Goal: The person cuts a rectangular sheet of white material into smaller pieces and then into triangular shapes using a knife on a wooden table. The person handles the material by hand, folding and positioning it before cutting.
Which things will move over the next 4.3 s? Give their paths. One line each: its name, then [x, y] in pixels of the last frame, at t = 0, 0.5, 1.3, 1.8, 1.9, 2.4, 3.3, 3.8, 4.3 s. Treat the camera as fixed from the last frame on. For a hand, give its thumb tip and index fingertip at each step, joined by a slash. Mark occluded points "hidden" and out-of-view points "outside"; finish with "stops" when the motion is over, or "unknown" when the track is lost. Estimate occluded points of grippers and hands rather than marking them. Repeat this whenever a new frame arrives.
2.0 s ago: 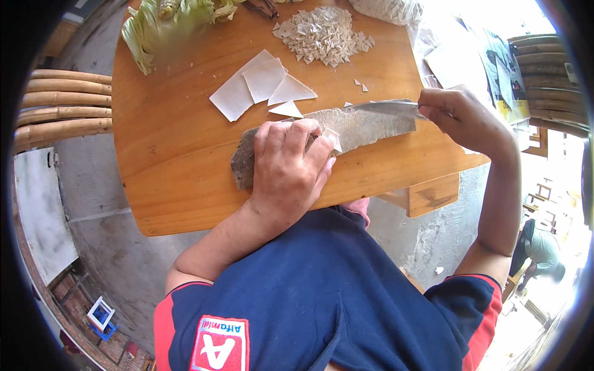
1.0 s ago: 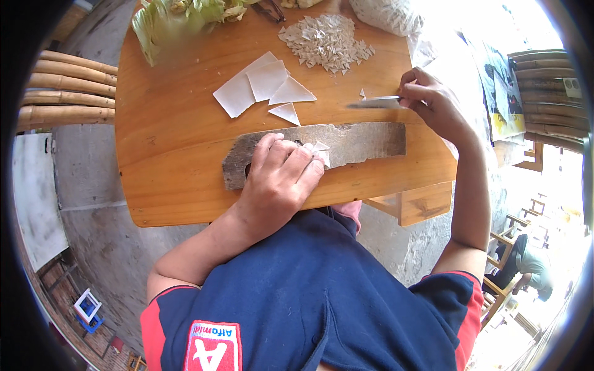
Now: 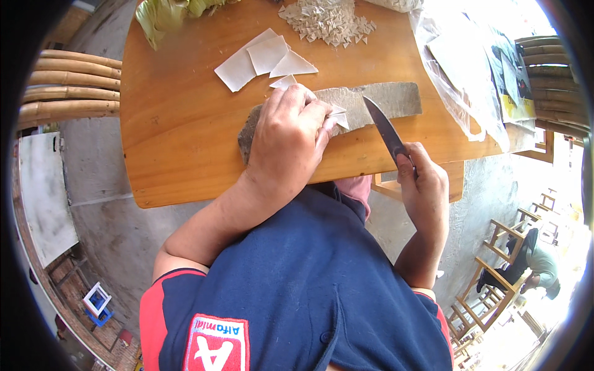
kitchen knife: [391, 137] [381, 147] [377, 130] [373, 130] [372, 130] [394, 138] [392, 132] [386, 133] [392, 139]
partly cut white sheet piece: [338, 116] [343, 117] [345, 112] [345, 111] [345, 110] [352, 106] [353, 112] [352, 113] [347, 123]
left hand: [328, 123]/[329, 108] [335, 128]/[339, 110] [338, 135]/[344, 112] [338, 136]/[343, 114] [338, 135]/[343, 114] [341, 137]/[353, 108] [342, 147]/[358, 112] [340, 149]/[356, 113] [341, 146]/[350, 111]
right hand: [400, 158]/[401, 152] [394, 170]/[396, 162] [404, 159]/[381, 119] [409, 167]/[377, 122] [409, 168]/[377, 122] [413, 167]/[399, 128] [420, 159]/[396, 119] [414, 169]/[387, 120] [413, 173]/[395, 125]

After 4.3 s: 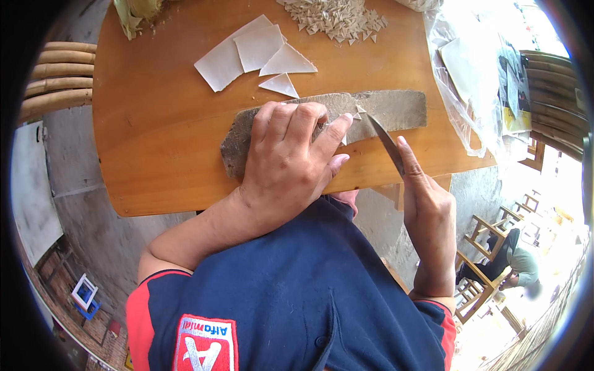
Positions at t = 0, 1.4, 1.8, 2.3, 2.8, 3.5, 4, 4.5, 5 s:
kitchen knife: [392, 150] [389, 122] [389, 124] [393, 132] [416, 109] [369, 143] [369, 143] [366, 145] [377, 162]
partly cut white sheet piece: [345, 132] [344, 122] [343, 125] [343, 136] [343, 136] [349, 118] [351, 120] stops
left hand: [336, 156]/[351, 120] [332, 148]/[348, 120] [328, 147]/[346, 122] [328, 148]/[342, 124] [334, 142]/[336, 127] [333, 149]/[349, 119] [333, 153]/[349, 121] [334, 152]/[349, 122] [337, 150]/[350, 117]
right hand: [408, 186]/[397, 138] [427, 138]/[389, 108] [426, 135]/[388, 109] [428, 142]/[392, 116] [434, 132]/[422, 96] [379, 176]/[376, 133] [368, 186]/[379, 133] [357, 192]/[378, 135] [391, 196]/[389, 155]

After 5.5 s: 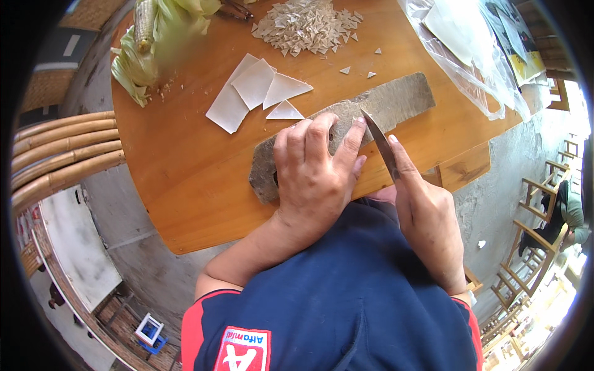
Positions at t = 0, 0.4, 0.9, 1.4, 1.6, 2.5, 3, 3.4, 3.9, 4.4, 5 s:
kitchen knife: [384, 148] [377, 147] [380, 151] [393, 149] [401, 138] [408, 116] [403, 116] [409, 113] [418, 133] [395, 150] [393, 150]
left hand: [354, 158]/[360, 123] [354, 160]/[362, 123] [351, 159]/[353, 122] [347, 153]/[348, 127] [347, 154]/[346, 128] [347, 158]/[357, 131] [343, 159]/[357, 131] [343, 157]/[356, 130] [349, 150]/[350, 125] [347, 152]/[354, 128] [346, 155]/[352, 131]
right hand: [399, 189]/[397, 135] [391, 198]/[391, 139] [394, 199]/[391, 143] [419, 174]/[400, 137] [423, 167]/[407, 129] [444, 122]/[402, 106] [444, 119]/[396, 107] [451, 120]/[408, 105] [432, 155]/[420, 124] [414, 171]/[398, 136] [420, 177]/[393, 137]

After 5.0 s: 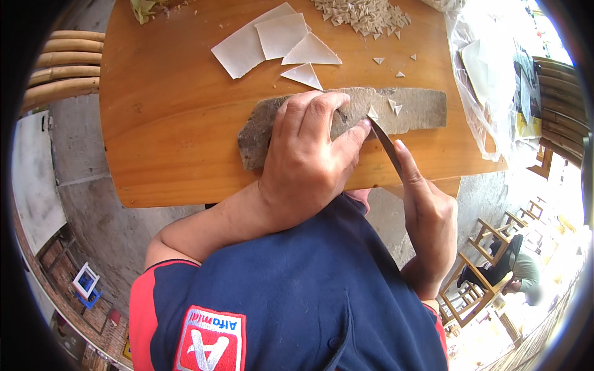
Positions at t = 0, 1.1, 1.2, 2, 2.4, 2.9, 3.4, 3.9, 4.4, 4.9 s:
kitchen knife: [392, 153] [391, 158] [394, 156] [388, 143] [387, 137] [416, 153] [406, 149] [408, 150] [405, 141] [408, 137]
left hand: [346, 143]/[364, 120] [353, 142]/[371, 101] [354, 142]/[367, 102] [349, 145]/[369, 113] [351, 145]/[369, 113] [358, 148]/[369, 110] [371, 143]/[393, 100] [367, 152]/[384, 106] [363, 153]/[385, 111] [360, 152]/[384, 114]
right hand: [408, 186]/[399, 140] [410, 187]/[404, 152] [413, 184]/[407, 148] [402, 180]/[399, 135] [379, 189]/[397, 133] [426, 185]/[422, 153] [425, 182]/[419, 143] [426, 185]/[422, 145] [427, 178]/[417, 135] [432, 178]/[416, 129]

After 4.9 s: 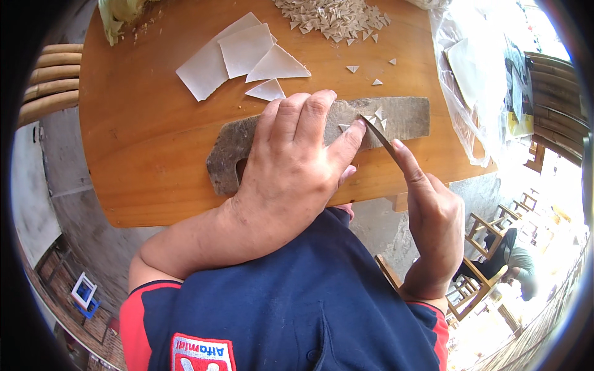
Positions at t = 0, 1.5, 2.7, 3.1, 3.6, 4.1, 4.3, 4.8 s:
kitchen knife: [388, 147] [411, 121] [381, 144] [362, 147] [364, 147] [357, 145] [369, 165] [379, 161]
white triangular sheet piece: [267, 90] [270, 90] [342, 124] [347, 120] stops
left hand: [336, 166]/[359, 126] [271, 91]/[260, 59] [331, 145]/[335, 114] [325, 170]/[340, 125] [325, 170]/[339, 126] [324, 170]/[337, 125] [329, 169]/[342, 121] [326, 169]/[352, 123]
right hand: [415, 188]/[396, 140] [428, 144]/[418, 110] [394, 176]/[393, 138] [382, 185]/[373, 138] [375, 189]/[372, 136] [354, 201]/[368, 138] [383, 205]/[382, 157] [393, 198]/[389, 155]

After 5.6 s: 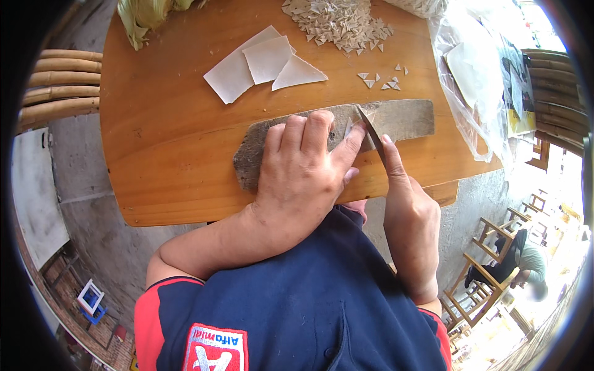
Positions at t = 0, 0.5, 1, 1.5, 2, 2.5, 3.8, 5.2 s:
kitchen knife: [377, 141] [402, 166] [382, 167] [389, 159] [383, 157] [387, 164] [370, 145] [404, 157]
white triangular sheet piece: [363, 117] [366, 122] [363, 125] [358, 128] [354, 129] stops
right hand: [369, 200]/[388, 137] [412, 200]/[410, 159] [404, 203]/[396, 163] [406, 193]/[399, 155] [399, 198]/[394, 151] [406, 206]/[400, 157] [364, 210]/[387, 148] [434, 183]/[411, 147]

